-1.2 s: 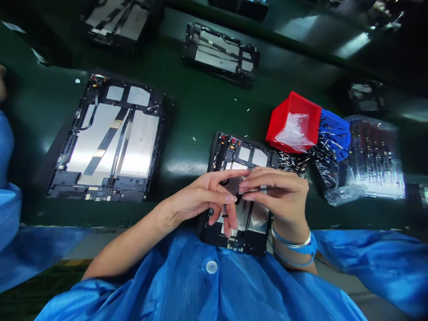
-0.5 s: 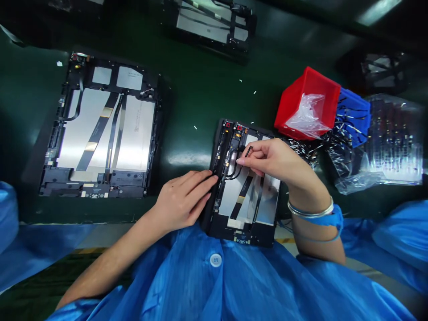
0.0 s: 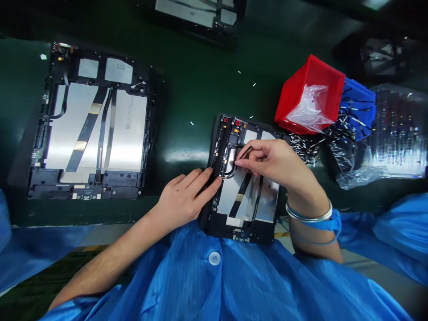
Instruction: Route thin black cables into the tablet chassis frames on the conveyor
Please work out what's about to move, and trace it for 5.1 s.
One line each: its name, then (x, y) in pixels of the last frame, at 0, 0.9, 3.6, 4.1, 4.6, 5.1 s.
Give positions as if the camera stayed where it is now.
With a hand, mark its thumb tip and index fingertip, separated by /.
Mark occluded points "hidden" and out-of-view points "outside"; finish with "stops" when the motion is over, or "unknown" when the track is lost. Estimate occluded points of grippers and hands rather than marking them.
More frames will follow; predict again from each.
black tablet chassis with silver panel: (245, 180) (248, 180) outside stops
black tablet chassis with silver panel: (197, 9) (197, 9) outside (147, 28) (213, 135) (250, 184)
thin black cable: (229, 173) (235, 165) hidden hidden hidden hidden
thin black cable: hidden hidden (249, 156) (269, 157) (303, 177) (284, 181)
left hand: (204, 190)/(218, 179) (229, 204)/(235, 179) outside unknown
right hand: (231, 162)/(239, 164) (248, 157)/(247, 154) (257, 161)/(257, 165) (276, 162)/(276, 168) (313, 174)/(313, 175) (292, 178)/(295, 178)

